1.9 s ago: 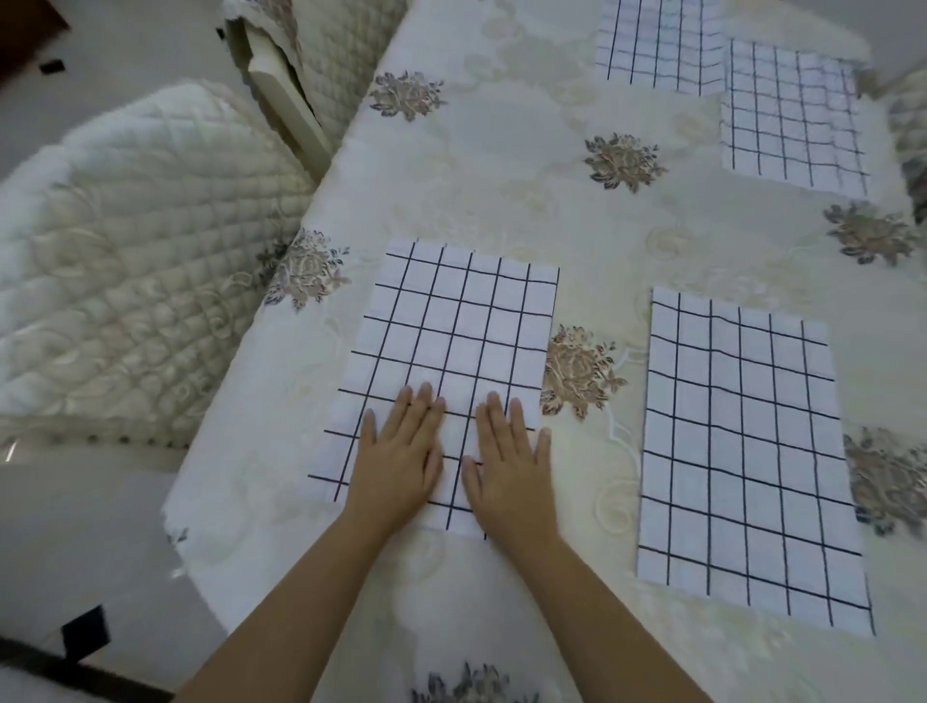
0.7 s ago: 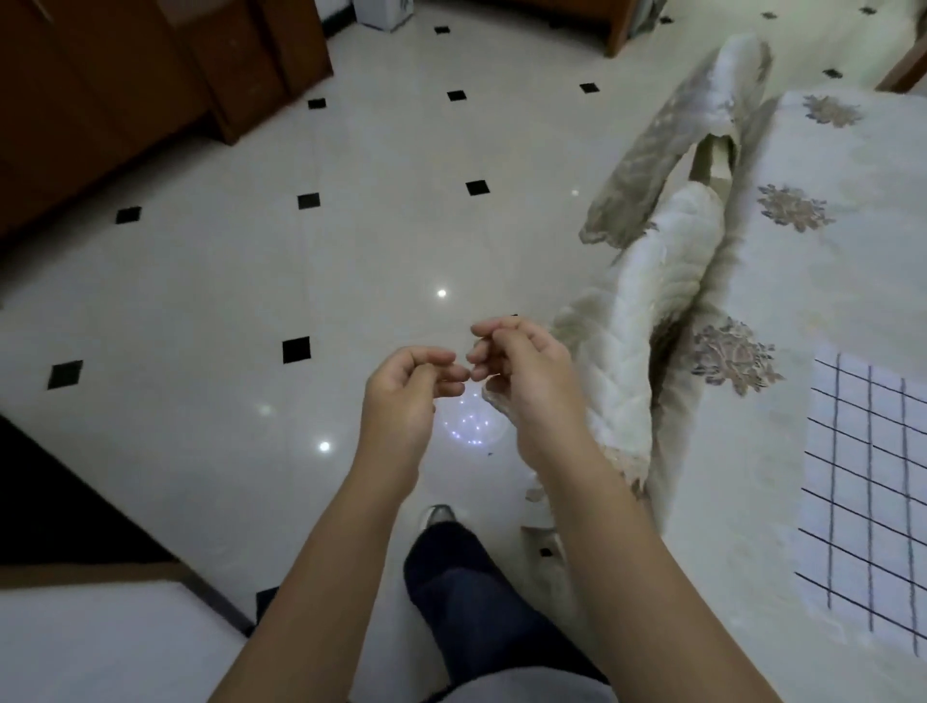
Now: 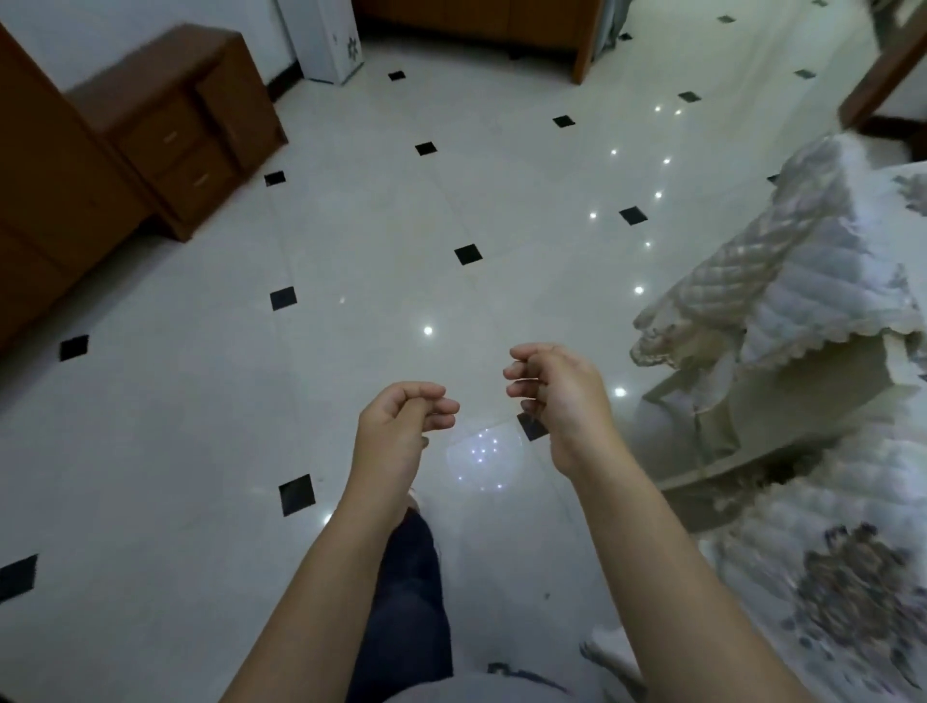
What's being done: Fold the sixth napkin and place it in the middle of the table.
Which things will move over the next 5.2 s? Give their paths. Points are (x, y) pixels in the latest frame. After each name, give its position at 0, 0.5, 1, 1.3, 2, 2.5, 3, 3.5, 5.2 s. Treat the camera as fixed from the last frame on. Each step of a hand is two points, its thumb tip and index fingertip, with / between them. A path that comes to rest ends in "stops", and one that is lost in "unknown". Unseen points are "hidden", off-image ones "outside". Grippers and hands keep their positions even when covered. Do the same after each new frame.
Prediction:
left hand: (422, 399)/(445, 389) (461, 156)/(478, 145) (656, 36)/(673, 28) (759, 29)/(779, 20) outside outside outside outside outside
right hand: (532, 364)/(511, 353) (557, 168)/(542, 149) (741, 70)/(737, 48) (841, 50)/(841, 25) outside outside outside outside outside

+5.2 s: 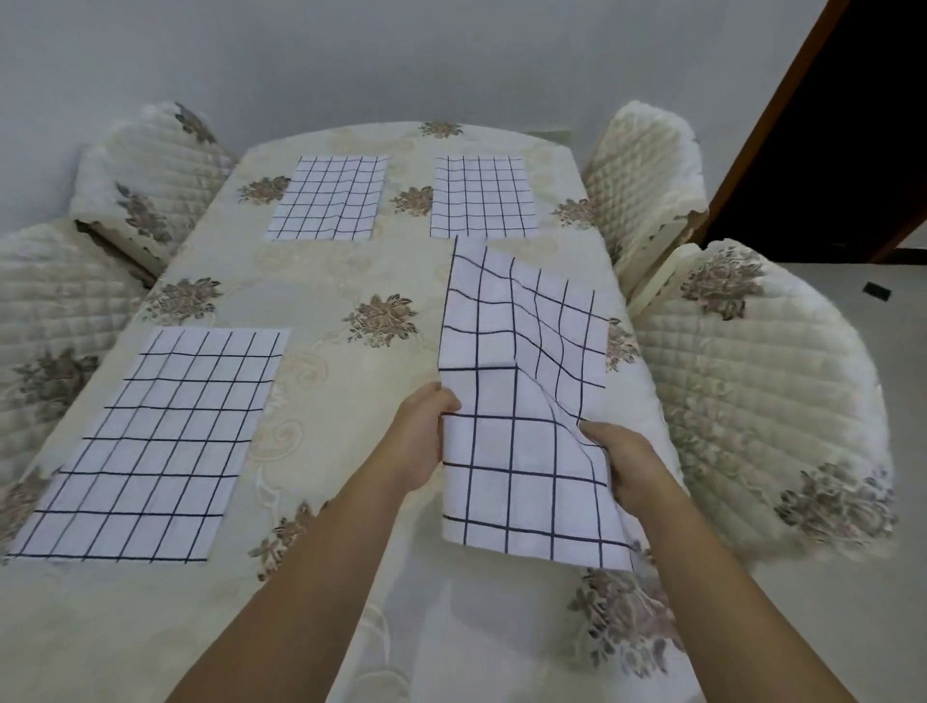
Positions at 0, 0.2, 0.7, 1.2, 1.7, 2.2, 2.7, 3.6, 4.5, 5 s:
white grid-patterned napkin: (529, 399) (514, 434) (495, 453) stops
left hand: (463, 403)/(470, 397) (438, 442)/(437, 447) (411, 463)/(402, 454) (407, 453)/(404, 445) (445, 478)/(442, 445) (422, 468)/(411, 435) (461, 420)/(452, 406) (438, 367)/(430, 347) (416, 489)/(406, 467) (431, 531)/(430, 495)
right hand: (572, 427)/(565, 436) (592, 438)/(609, 447) (581, 447)/(577, 439) (584, 441)/(580, 429) (504, 469)/(500, 439) (530, 442)/(545, 415) (474, 414)/(477, 404) (512, 360)/(514, 336) (523, 481)/(525, 451) (498, 529)/(503, 488)

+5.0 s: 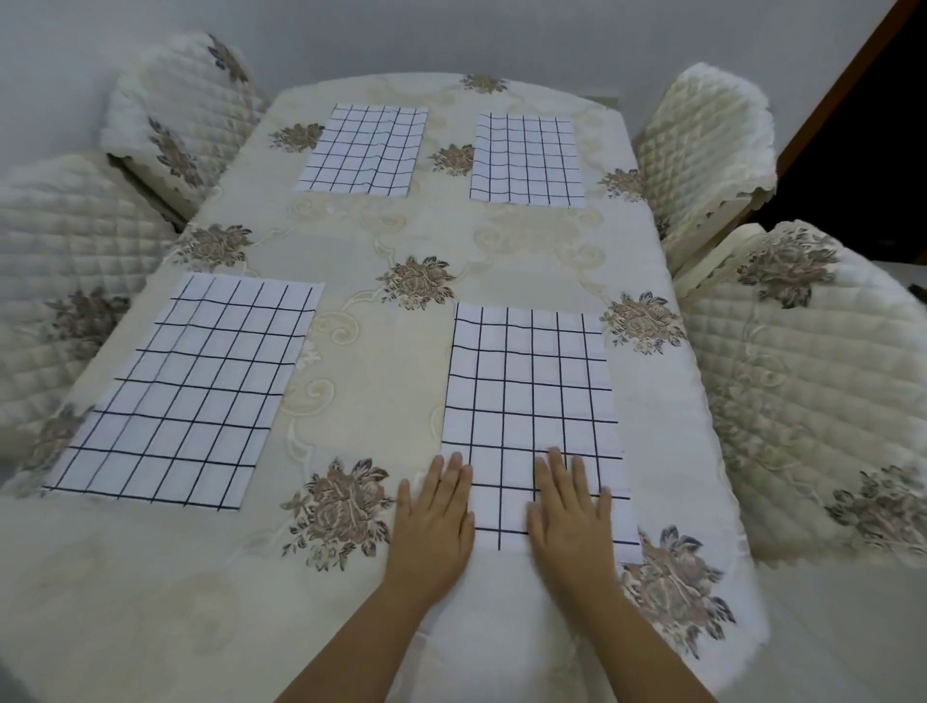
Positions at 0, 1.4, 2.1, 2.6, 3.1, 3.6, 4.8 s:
white grid-patterned napkin: (200, 383) (212, 389) (280, 408) (286, 402) (297, 407) (287, 404) (290, 403)
left hand: (464, 500)/(462, 464) (223, 497)/(233, 434) (264, 518)/(291, 453) (206, 458)/(209, 411) (189, 468)/(197, 427) (184, 469)/(198, 433) (225, 425)/(248, 412)
right hand: (532, 503)/(537, 463) (263, 453)/(252, 470) (342, 470)/(325, 492) (324, 463)/(321, 469) (328, 476)/(349, 472) (308, 464)/(328, 448) (315, 451)/(339, 412)

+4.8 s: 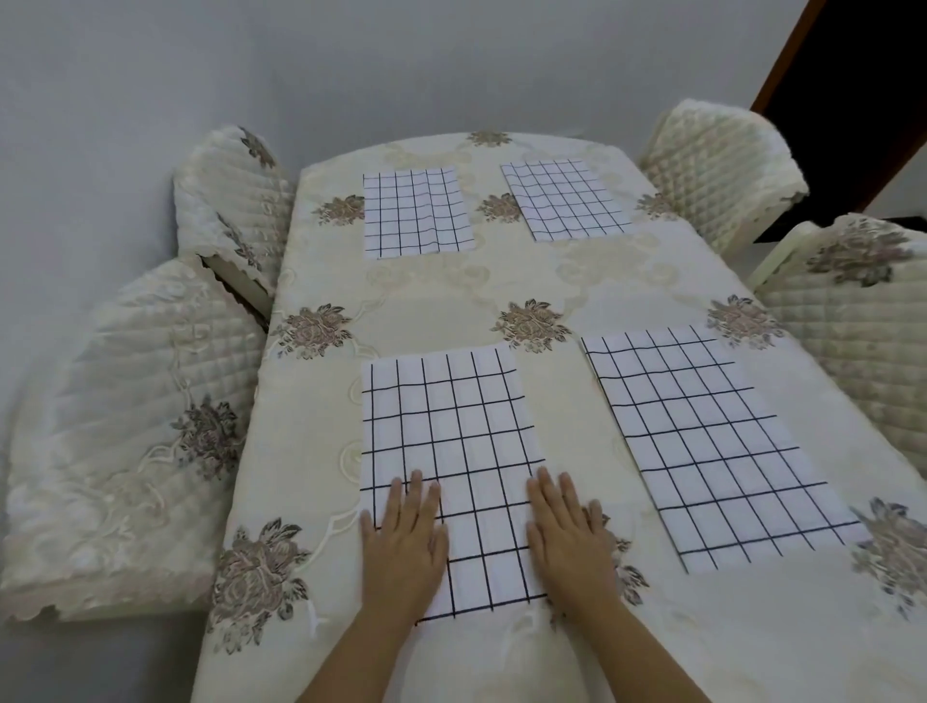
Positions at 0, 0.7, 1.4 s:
left hand: (434, 509)/(429, 490) (409, 453)/(406, 433) (412, 407)/(408, 393)
right hand: (533, 512)/(535, 467) (480, 461)/(481, 429) (456, 406)/(460, 388)

